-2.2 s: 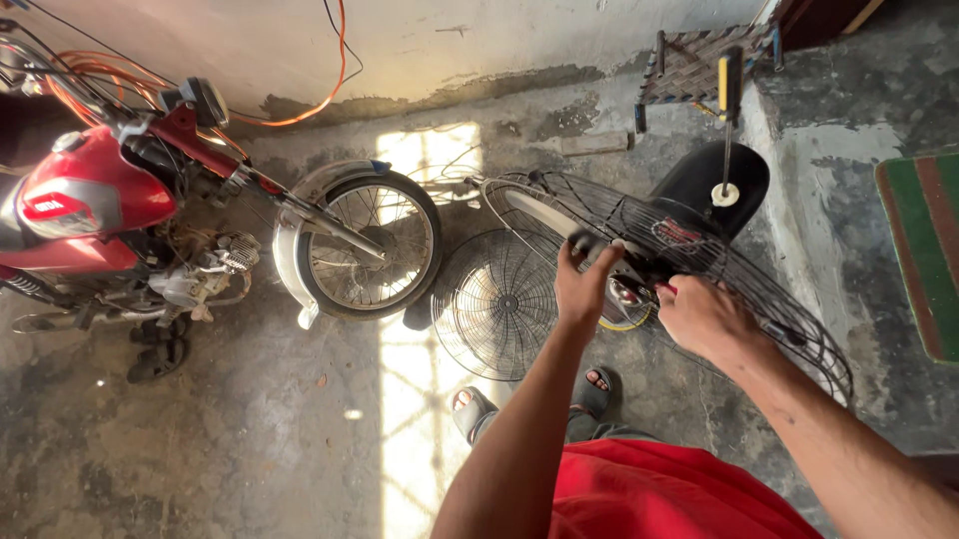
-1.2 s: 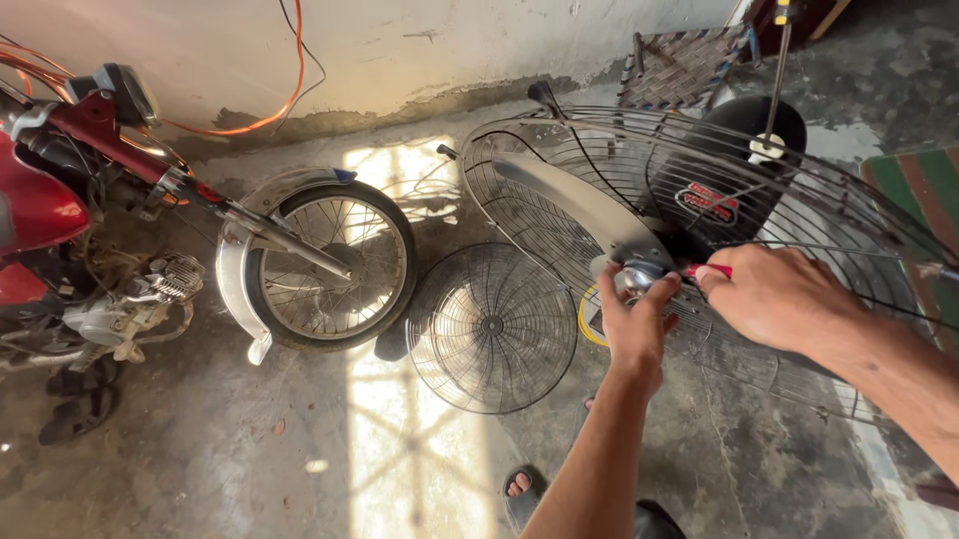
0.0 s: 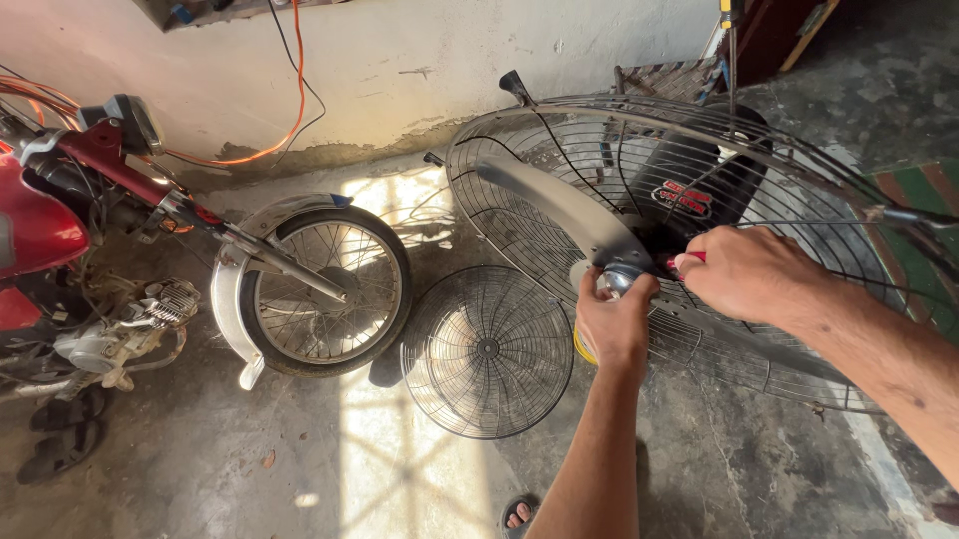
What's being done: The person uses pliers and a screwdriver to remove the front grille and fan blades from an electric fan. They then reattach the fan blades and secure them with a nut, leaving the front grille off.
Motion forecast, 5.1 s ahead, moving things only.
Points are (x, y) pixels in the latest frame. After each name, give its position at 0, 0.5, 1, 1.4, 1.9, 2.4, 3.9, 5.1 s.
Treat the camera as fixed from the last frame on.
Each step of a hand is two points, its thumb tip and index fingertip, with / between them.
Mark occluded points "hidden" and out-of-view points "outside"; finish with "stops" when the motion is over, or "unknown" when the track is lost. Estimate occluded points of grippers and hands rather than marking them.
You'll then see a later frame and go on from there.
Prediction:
red-handled pliers: (683, 262) (682, 263) (685, 261) (688, 261) (687, 260) (691, 258) (694, 267) (749, 349)
right hand: (683, 264)/(693, 272) (682, 268)/(693, 273) (685, 267)/(696, 274) (688, 267)/(699, 276) (686, 268)/(697, 272) (689, 267)/(699, 271) (696, 269)/(709, 272) (772, 365)/(778, 369)

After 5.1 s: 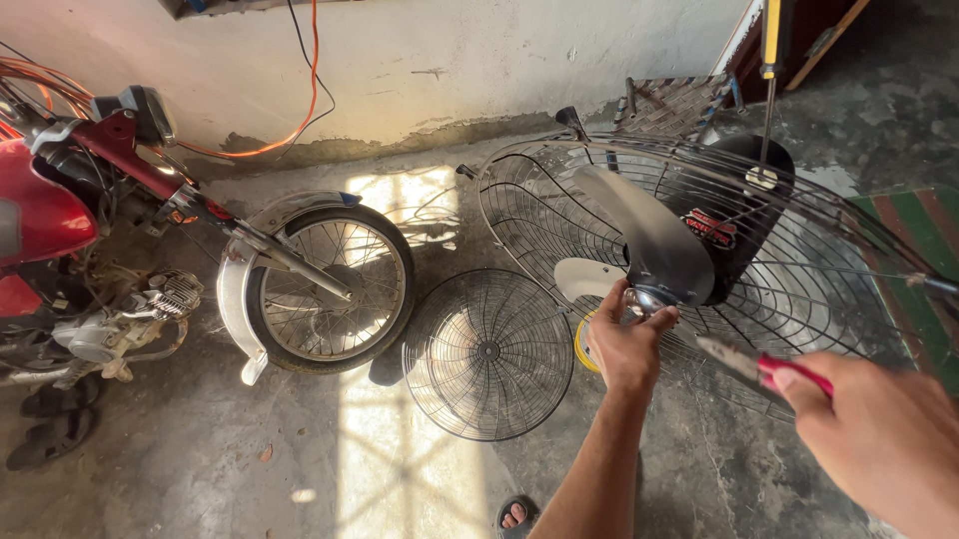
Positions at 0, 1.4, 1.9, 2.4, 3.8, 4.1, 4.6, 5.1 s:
red-handled pliers: (767, 368) (713, 294) (722, 295) (729, 307) (722, 369) (710, 365) (750, 309) (717, 294)
left hand: (677, 314)/(624, 281) (657, 307)/(624, 289) (666, 312)/(630, 293) (665, 311)/(629, 292) (665, 317)/(628, 291) (659, 308)/(620, 297) (668, 317)/(628, 298) (670, 317)/(629, 297)
right hand: (790, 385)/(794, 389) (738, 315)/(749, 301) (731, 304)/(739, 310) (734, 317)/(745, 328) (754, 395)/(764, 370) (740, 388)/(751, 364) (762, 329)/(768, 312) (721, 311)/(727, 293)

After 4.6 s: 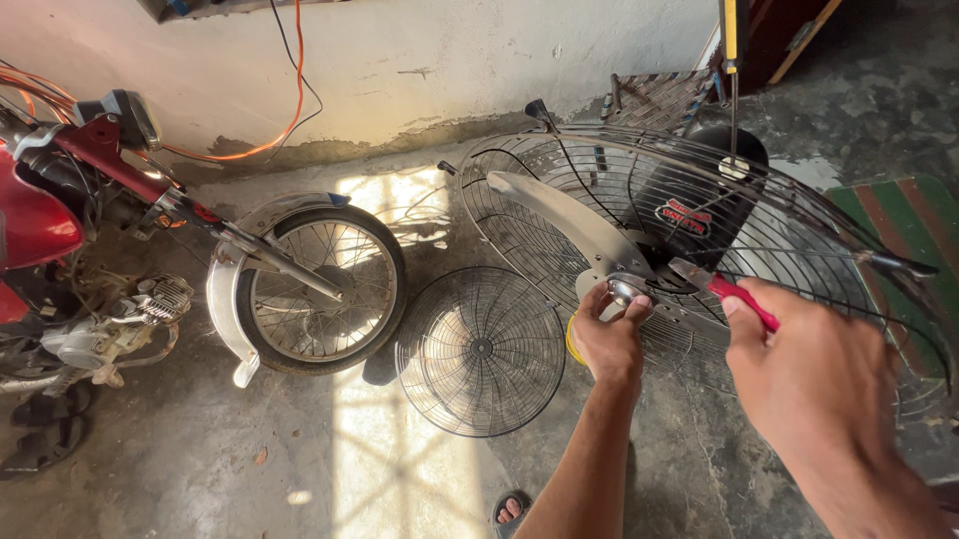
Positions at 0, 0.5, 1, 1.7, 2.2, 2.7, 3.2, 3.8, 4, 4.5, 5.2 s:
red-handled pliers: (721, 287) (691, 275) (694, 283) (728, 313) (645, 303) (579, 343) (546, 365) (535, 379) (524, 389) (523, 395) (583, 317)
left hand: (648, 302)/(610, 285) (650, 301)/(611, 284) (648, 298)/(609, 281) (632, 282)/(613, 282) (592, 258)/(641, 272) (549, 261)/(569, 302) (520, 292)/(536, 329) (522, 312)/(534, 351) (511, 325)/(520, 361) (516, 332)/(526, 360) (585, 268)/(586, 261)
right hand: (732, 306)/(739, 290) (695, 292)/(702, 274) (696, 295)/(704, 274) (791, 357)/(729, 341) (678, 345)/(663, 313) (697, 301)/(657, 322) (681, 280)/(619, 286) (660, 281)/(611, 276) (651, 281)/(610, 278) (614, 266)/(618, 284) (673, 297)/(708, 280)

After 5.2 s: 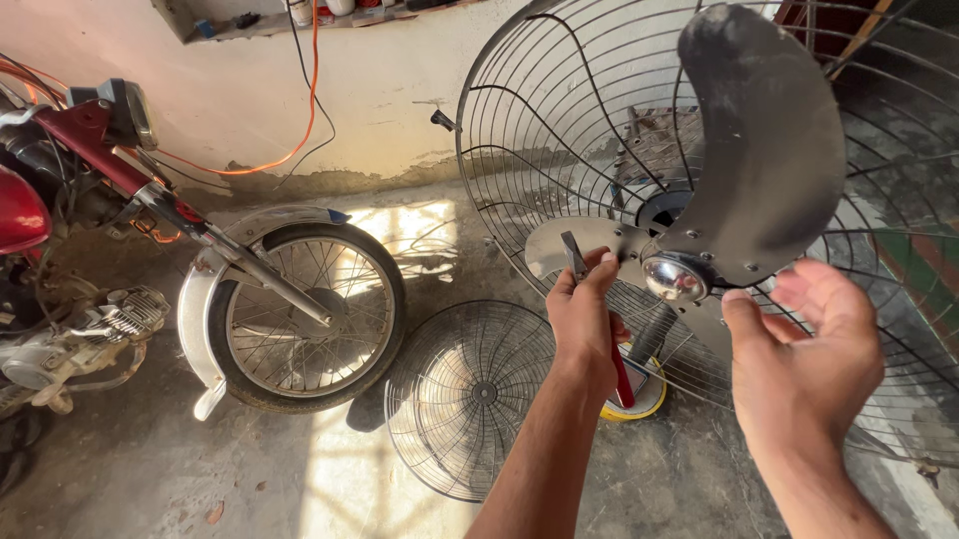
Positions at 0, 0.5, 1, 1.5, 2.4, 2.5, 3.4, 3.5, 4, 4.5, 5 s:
red-handled pliers: (604, 329) (609, 329) (605, 327) (601, 332) (588, 324) (588, 318) (598, 282) (596, 282) (595, 277) (588, 301) (582, 311)
three-blade metal fan propeller: (674, 274) (665, 272) (669, 272) (660, 281) (647, 277) (651, 280) (658, 275) (656, 276) (655, 278) (646, 284) (644, 281)
left hand: (608, 261)/(608, 258) (605, 265)/(604, 267) (623, 263)/(614, 245) (619, 266)/(616, 249) (603, 258)/(584, 246) (611, 262)/(593, 245) (647, 247)/(635, 255) (646, 248)/(633, 257) (649, 252)/(631, 254) (636, 258)/(612, 272) (627, 258)/(606, 272)
right hand: (737, 292)/(788, 267) (673, 304)/(711, 273) (719, 305)/(739, 256) (721, 323)/(734, 284) (670, 314)/(717, 253) (662, 304)/(715, 257) (671, 281)/(705, 282) (672, 279)/(702, 283) (673, 278)/(696, 280) (668, 284)/(689, 286) (661, 278)/(693, 273)

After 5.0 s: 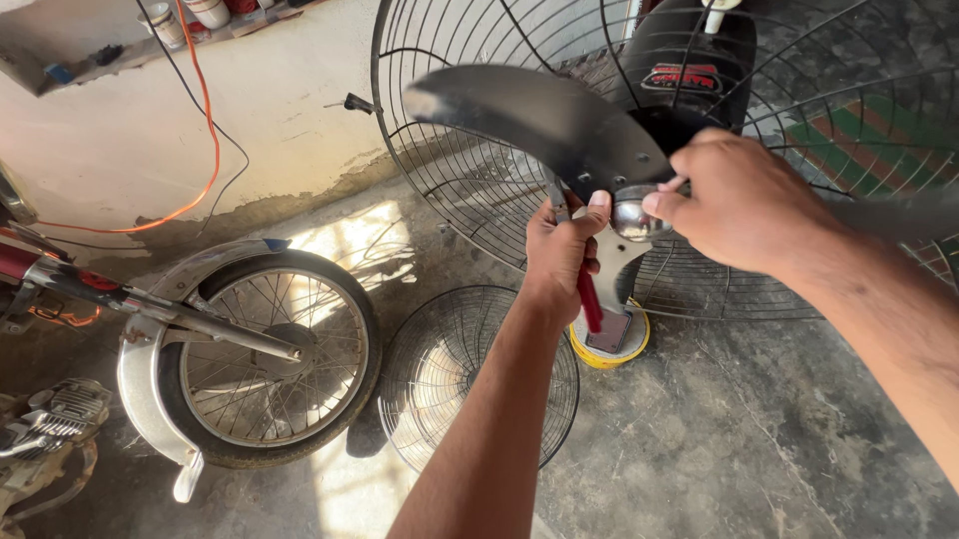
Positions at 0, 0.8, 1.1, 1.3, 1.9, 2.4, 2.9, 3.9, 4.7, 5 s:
red-handled pliers: (578, 262) (582, 261) (594, 191) (580, 222) (575, 268) (578, 280) (609, 283) (852, 174) (723, 158) (714, 169)
left hand: (611, 193)/(592, 215) (612, 191)/(589, 216) (638, 186)/(622, 187) (632, 192)/(613, 202) (593, 208)/(584, 204) (581, 219)/(579, 223) (570, 216)/(612, 222) (723, 189)/(575, 206) (680, 188)/(596, 206) (681, 193)/(594, 208)
right hand: (650, 205)/(680, 193) (658, 204)/(684, 201) (675, 221)/(677, 220) (675, 222)/(681, 222) (660, 218)/(683, 213) (676, 209)/(693, 163) (613, 350)/(605, 265) (808, 207)/(792, 183) (739, 180)/(762, 129) (737, 188)/(750, 150)

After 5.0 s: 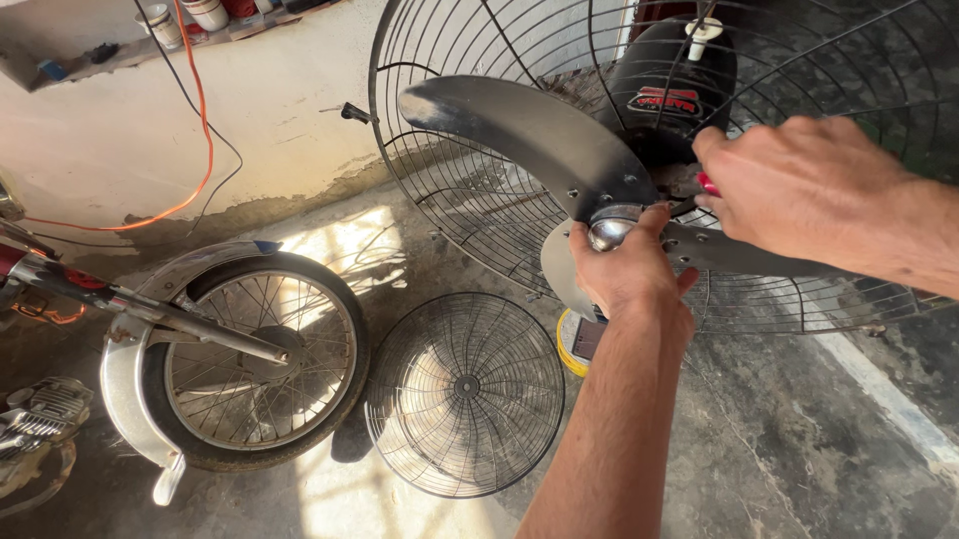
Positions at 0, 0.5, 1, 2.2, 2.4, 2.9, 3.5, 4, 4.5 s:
red-handled pliers: (701, 183) outside hidden outside outside outside hidden outside outside
three-blade metal fan propeller: (616, 228) (633, 219) (698, 147) stops
yellow and black screwdriver: outside outside outside outside outside outside outside (709, 82) (672, 203)
left hand: (667, 206)/(582, 219) (687, 208)/(592, 218) outside outside outside outside unknown
right hand: (723, 203)/(737, 165) outside/(946, 177) outside outside outside outside unknown

